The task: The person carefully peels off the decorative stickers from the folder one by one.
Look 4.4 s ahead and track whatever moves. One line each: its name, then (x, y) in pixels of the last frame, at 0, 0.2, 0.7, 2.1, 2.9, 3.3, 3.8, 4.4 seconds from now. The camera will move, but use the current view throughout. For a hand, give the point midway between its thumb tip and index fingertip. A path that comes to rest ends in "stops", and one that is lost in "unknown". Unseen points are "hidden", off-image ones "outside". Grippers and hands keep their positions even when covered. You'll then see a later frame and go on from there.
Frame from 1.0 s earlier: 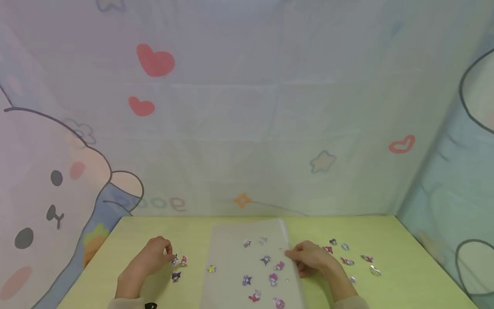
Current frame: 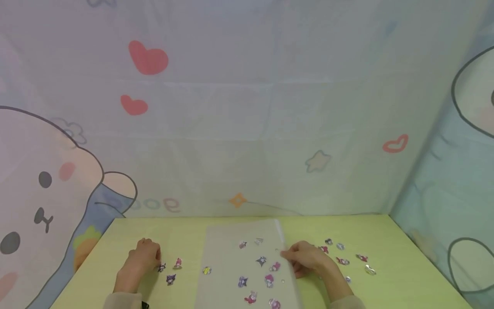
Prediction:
left hand: (173, 252) (179, 247) (205, 249) (217, 264) (216, 260) stops

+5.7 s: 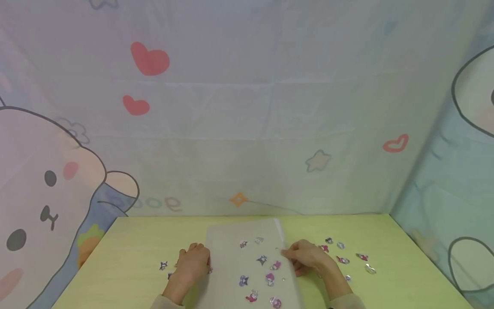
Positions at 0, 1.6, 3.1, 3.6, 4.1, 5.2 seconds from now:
yellow and white cartoon sticker: (210, 270) (203, 261) (144, 273) stops
left hand: (218, 258) (212, 253) (155, 265) (155, 264) (161, 255) (240, 259)

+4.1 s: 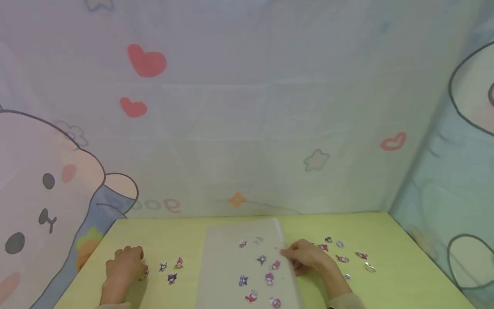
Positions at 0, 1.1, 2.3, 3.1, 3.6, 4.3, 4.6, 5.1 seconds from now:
purple Kuromi sticker: (243, 281) (243, 281) (243, 281) (243, 280) (242, 277) (236, 269) (226, 272) (190, 281)
left hand: (161, 256) (240, 259) (249, 267) (246, 265) (246, 264) (241, 255) (232, 257) (201, 267)

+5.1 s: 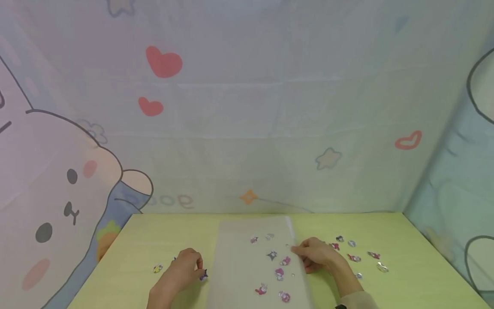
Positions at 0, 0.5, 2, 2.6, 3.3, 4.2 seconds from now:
purple Kuromi sticker: (203, 276) (174, 285) stops
left hand: (213, 262) (187, 271) (237, 253) (275, 250) (284, 262) (285, 259)

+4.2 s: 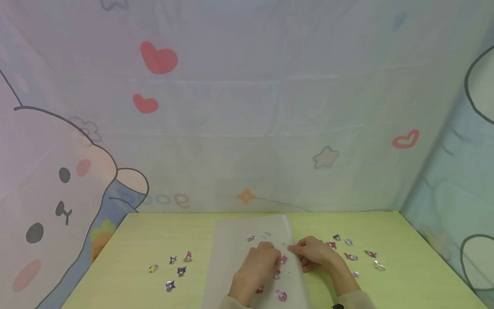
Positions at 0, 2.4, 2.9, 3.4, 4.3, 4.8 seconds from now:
pink My Melody sticker: (277, 275) (137, 288) stops
left hand: (282, 259) (153, 269) unknown

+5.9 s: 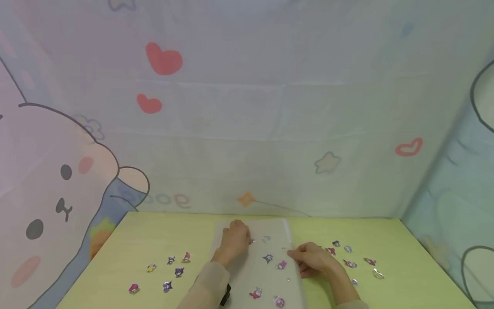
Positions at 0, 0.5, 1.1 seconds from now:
small pink and purple sticker: (251, 241) (254, 241) (211, 237)
left hand: (256, 234) (257, 233) (222, 229)

